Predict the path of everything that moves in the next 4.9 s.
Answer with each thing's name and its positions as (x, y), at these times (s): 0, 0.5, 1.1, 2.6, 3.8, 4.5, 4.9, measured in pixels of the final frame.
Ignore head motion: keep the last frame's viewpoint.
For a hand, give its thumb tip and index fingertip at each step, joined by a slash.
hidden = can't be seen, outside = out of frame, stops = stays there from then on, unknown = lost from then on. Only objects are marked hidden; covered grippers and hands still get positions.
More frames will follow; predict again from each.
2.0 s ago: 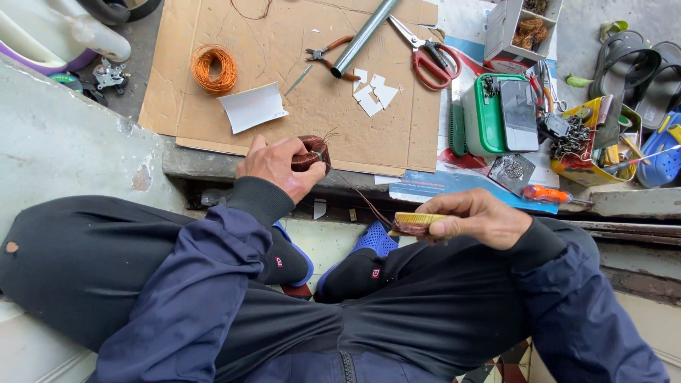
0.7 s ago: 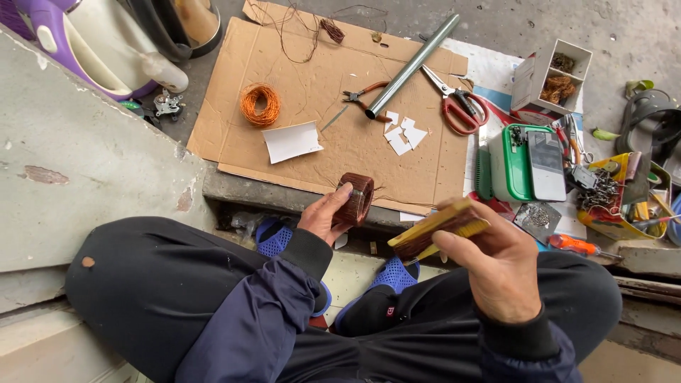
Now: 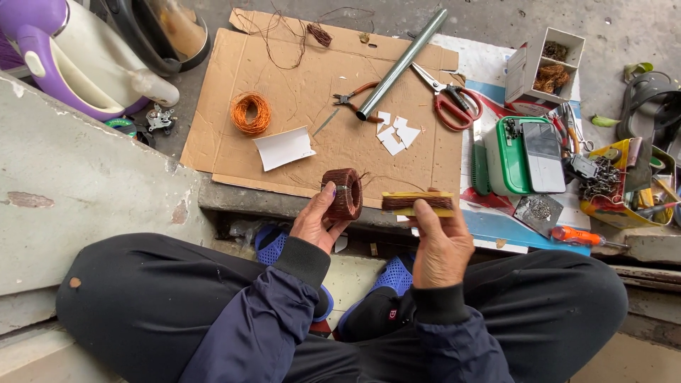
copper-wound toroidal coil: (343, 194) (349, 186) (364, 189) stops
yellow winding shuttle with dark copper wire: (416, 203) (380, 188) (388, 193) (364, 189) (301, 188) (327, 209) (335, 209)
left hand: (333, 181)/(334, 191) (346, 178)/(342, 188) (369, 183)/(357, 194) (356, 188)/(344, 193) (305, 172)/(295, 163) (325, 194)/(316, 189) (331, 195)/(322, 190)
right hand: (420, 206)/(436, 190) (380, 188)/(390, 180) (384, 188)/(391, 185) (382, 187)/(382, 183) (375, 187)/(374, 193) (383, 184)/(388, 183) (378, 180)/(381, 178)

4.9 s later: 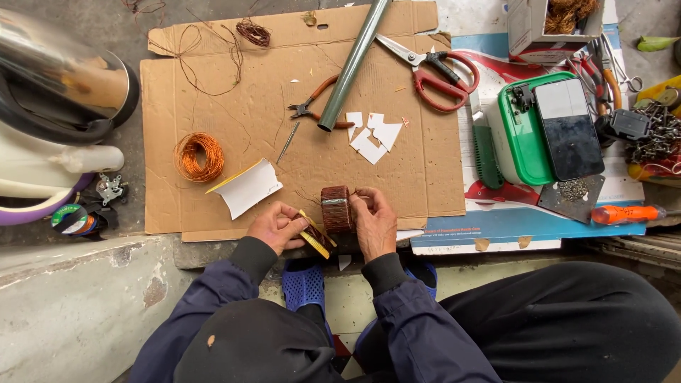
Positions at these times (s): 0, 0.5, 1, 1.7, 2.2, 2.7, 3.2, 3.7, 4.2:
copper-wound toroidal coil: (336, 209) (333, 204) (333, 206) (325, 213) (325, 217) (361, 201) (372, 203) (351, 208) (347, 215)
yellow winding shuttle with dark copper wire: (314, 234) (314, 229) (256, 226) (153, 242) (3, 178) (141, 202) (221, 205) (225, 194) (222, 202)
left hand: (304, 221)/(296, 214) (305, 216)/(295, 208) (236, 222)/(221, 223) (113, 267)/(98, 277) outside (85, 240)/(99, 232) (193, 212)/(186, 214) (198, 200)/(189, 202) (192, 206)/(183, 207)
right hand: (351, 198)/(355, 192) (357, 200)/(365, 202) (355, 202)/(357, 205) (316, 224)/(330, 214) (322, 232)/(329, 224) (351, 213)/(365, 207) (372, 214)/(382, 212) (358, 219)/(363, 219) (353, 223)/(359, 221)

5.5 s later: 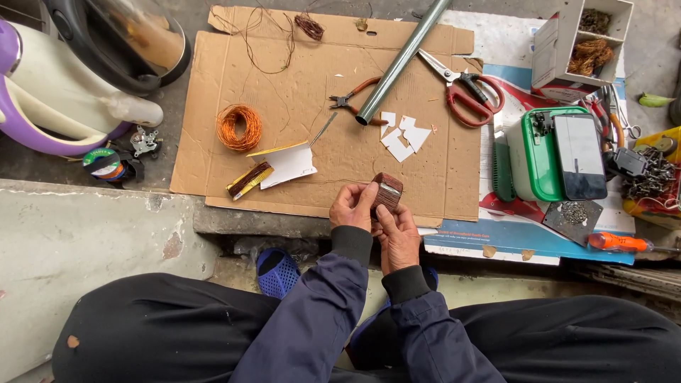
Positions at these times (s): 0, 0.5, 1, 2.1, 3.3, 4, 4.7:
left hand: (377, 185)/(371, 190) (367, 187)/(363, 195) (367, 188)/(361, 194) (372, 193)/(366, 195) (384, 198)/(378, 195) (376, 194)/(369, 194) (372, 196)/(368, 200)
right hand: (381, 208)/(386, 204) (377, 209)/(386, 203) (381, 201)/(395, 192) (386, 204)/(394, 191) (382, 205)/(400, 197) (382, 201)/(395, 190) (379, 208)/(389, 199)

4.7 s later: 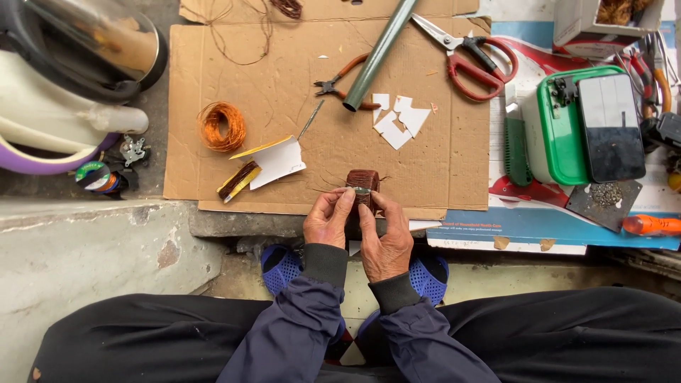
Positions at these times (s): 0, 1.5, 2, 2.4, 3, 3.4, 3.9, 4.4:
copper-wound toroidal coil: (362, 189) (342, 189) (338, 187) (334, 181) (333, 182) (331, 186) (350, 193) (352, 194)
left hand: (355, 192)/(352, 196) (350, 202)/(346, 210) (352, 216)/(348, 215) (345, 208)/(343, 207) (349, 206)/(344, 203) (335, 215)/(333, 195) (365, 214)/(352, 201) (365, 213)/(353, 203)
right hand: (361, 207)/(372, 196) (347, 226)/(360, 203) (373, 227)/(371, 220) (361, 216)/(360, 205) (355, 219)/(351, 201) (351, 208)/(346, 198) (350, 224)/(347, 224) (321, 227)/(318, 229)

